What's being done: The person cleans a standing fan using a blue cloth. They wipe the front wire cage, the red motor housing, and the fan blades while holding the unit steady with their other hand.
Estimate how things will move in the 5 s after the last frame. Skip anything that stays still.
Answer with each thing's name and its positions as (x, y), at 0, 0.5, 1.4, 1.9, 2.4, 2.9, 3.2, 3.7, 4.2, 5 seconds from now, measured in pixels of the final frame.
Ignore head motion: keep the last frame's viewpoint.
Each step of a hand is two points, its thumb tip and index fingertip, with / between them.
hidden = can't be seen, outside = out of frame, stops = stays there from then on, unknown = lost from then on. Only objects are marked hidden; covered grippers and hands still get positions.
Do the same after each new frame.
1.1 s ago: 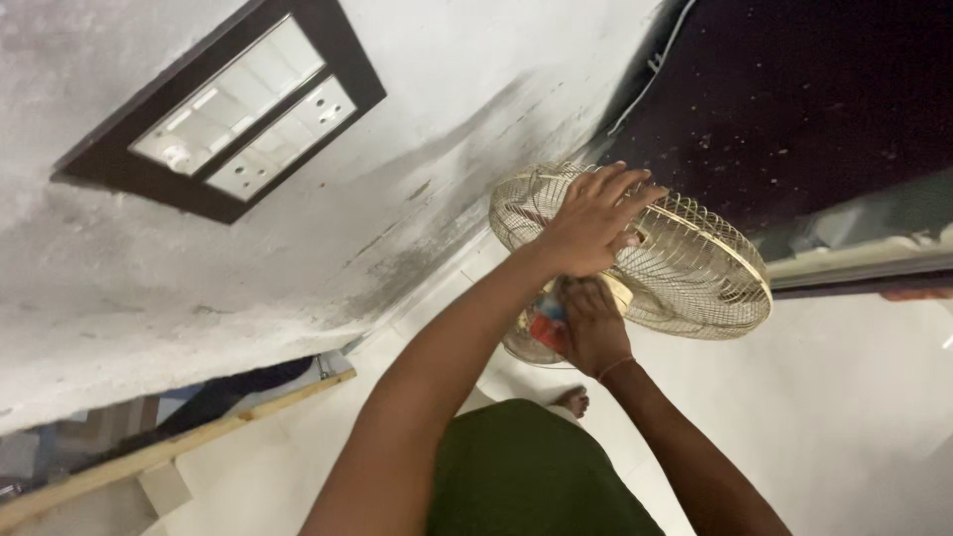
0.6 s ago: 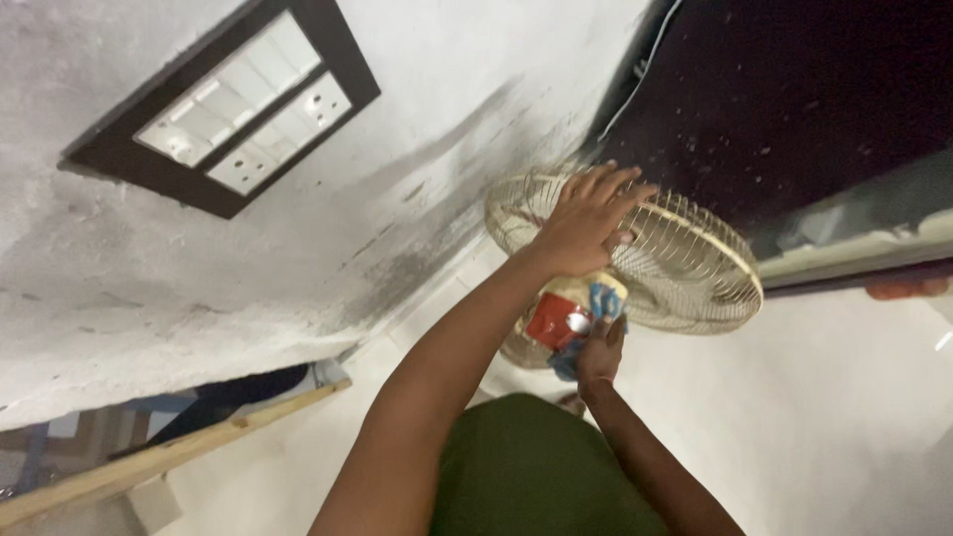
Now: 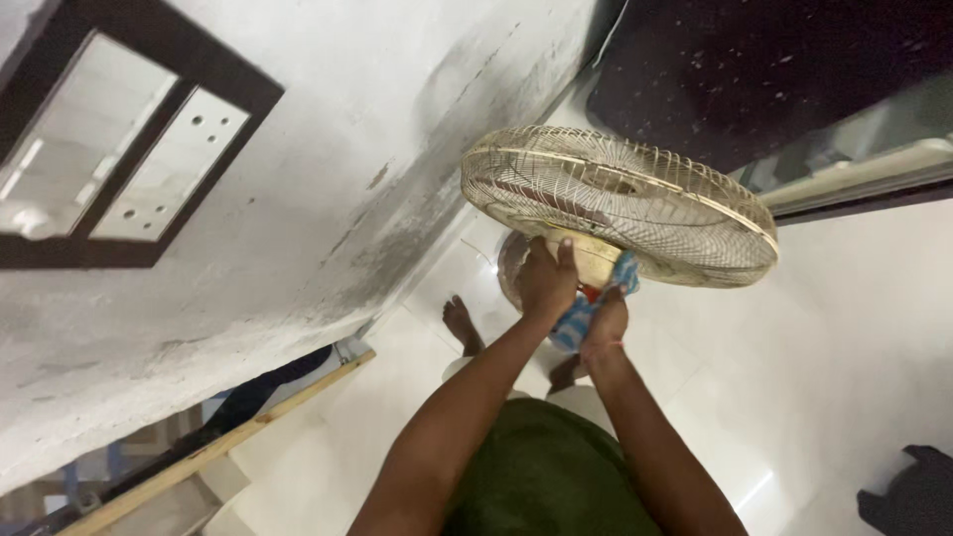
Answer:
blue checked cloth: (596, 304) (603, 347) (542, 255) (583, 315) (551, 301) (575, 301) (560, 266) (580, 274) (623, 276) (543, 271)
standing fan with wire cage and red motor housing: (610, 223) (620, 229) (619, 229) (625, 232) (623, 228) (621, 229) (618, 230) (637, 228) stops
left hand: (568, 245)/(543, 239) (577, 237)/(553, 234) (538, 263)/(536, 251) (579, 286)/(543, 247) (541, 260)/(559, 274) (565, 281)/(537, 258) (551, 241)/(564, 247) (586, 297)/(576, 256) (612, 280)/(595, 246) (592, 312)/(564, 257)
right hand: (618, 283)/(597, 274) (596, 289)/(572, 286) (547, 299)/(541, 264) (594, 290)/(572, 261) (589, 280)/(578, 257) (587, 276)/(576, 258) (589, 278)/(575, 254) (595, 287)/(590, 249) (628, 304)/(642, 274) (554, 275)/(535, 255)

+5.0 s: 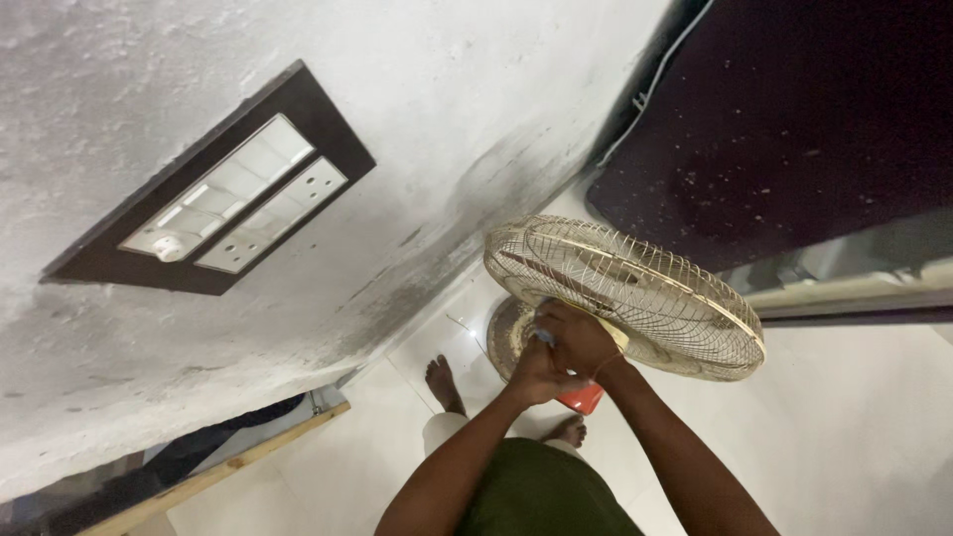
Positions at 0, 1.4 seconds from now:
blue checked cloth: (542, 338) (767, 313)
left hand: (584, 381)/(560, 327) (645, 234)/(632, 236)
right hand: (552, 343)/(536, 323) (758, 322)/(763, 319)

